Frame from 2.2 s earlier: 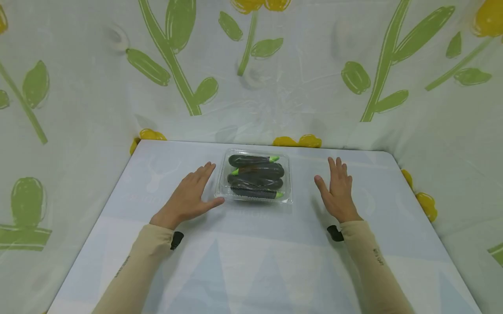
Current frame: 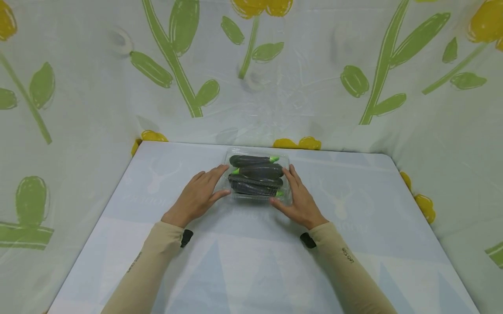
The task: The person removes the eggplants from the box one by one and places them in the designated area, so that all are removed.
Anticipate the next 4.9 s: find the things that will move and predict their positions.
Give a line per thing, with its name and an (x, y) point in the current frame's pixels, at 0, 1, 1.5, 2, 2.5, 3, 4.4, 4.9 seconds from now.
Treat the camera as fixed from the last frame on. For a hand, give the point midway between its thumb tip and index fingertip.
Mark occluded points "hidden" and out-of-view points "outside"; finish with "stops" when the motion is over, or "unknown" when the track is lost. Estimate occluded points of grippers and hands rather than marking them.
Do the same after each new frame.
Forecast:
clear plastic box lid: (255, 174) (256, 172) (256, 170) (256, 165) (257, 153) (260, 141) (262, 126) (261, 127)
left hand: (226, 180) (225, 179) (225, 180) (224, 175) (222, 162) (224, 147) (228, 133) (228, 134)
right hand: (276, 184) (277, 189) (280, 189) (282, 185) (294, 164) (295, 151) (287, 143) (287, 145)

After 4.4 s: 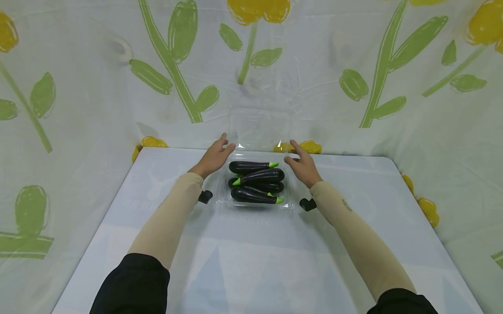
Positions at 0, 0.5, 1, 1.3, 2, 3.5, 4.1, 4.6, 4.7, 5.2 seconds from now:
dark purple eggplant: (261, 176) (261, 176) (261, 176) (261, 176) (261, 176) (261, 176) (260, 177) (261, 174) (262, 172) (271, 165)
left hand: (228, 137) (227, 139) (216, 149) (208, 159) (210, 183) (224, 192) unknown
right hand: (286, 148) (286, 149) (304, 156) (314, 162) (320, 170) (263, 173) (264, 177) (266, 174) (267, 172) (277, 167)

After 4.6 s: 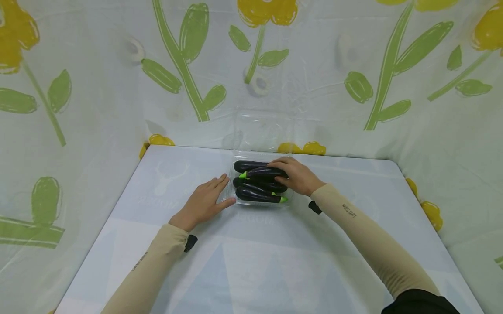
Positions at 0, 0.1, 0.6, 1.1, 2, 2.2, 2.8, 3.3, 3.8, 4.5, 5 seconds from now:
dark purple eggplant: (266, 173) (267, 171) (276, 164) (299, 158) (323, 166) (326, 168) (324, 173) (324, 173) (324, 174) stops
right hand: (270, 173) (272, 171) (282, 166) (304, 161) (330, 169) (332, 170) (331, 174) (330, 174) unknown

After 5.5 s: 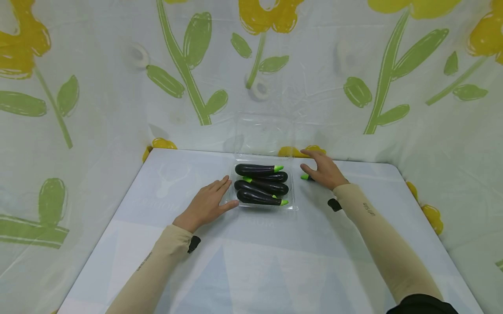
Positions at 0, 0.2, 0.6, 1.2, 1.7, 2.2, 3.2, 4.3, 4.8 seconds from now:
dark purple eggplant: (257, 170) (257, 170) (257, 170) (257, 170) (257, 170) (258, 171) (258, 172) (261, 167) (264, 162)
right hand: (300, 159) (292, 157) (270, 155) (250, 156) (247, 160) (248, 168) (249, 172) (252, 167) (256, 162)

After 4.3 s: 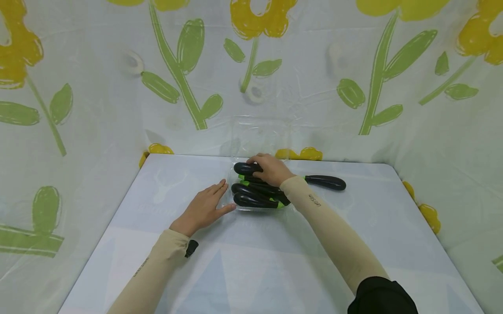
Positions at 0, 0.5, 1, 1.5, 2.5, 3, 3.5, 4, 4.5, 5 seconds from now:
dark purple eggplant: (256, 169) (259, 165) (263, 165) (277, 164) (315, 171) (324, 183) (323, 188) stops
right hand: (248, 169) (251, 165) (256, 165) (271, 165) (310, 172) (319, 183) (317, 189) stops

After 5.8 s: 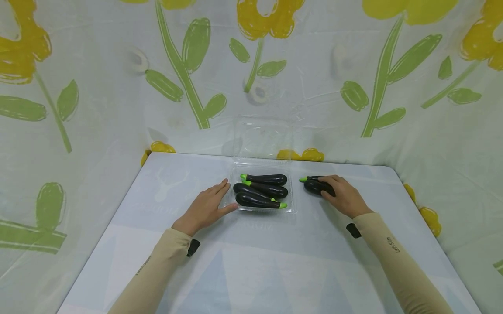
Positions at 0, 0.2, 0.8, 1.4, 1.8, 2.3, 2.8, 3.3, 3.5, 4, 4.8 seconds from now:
right hand: (320, 187) (318, 184) (304, 178) (282, 180) (270, 184) (268, 189) (267, 192) (267, 192) (267, 192) (267, 191) (269, 187)

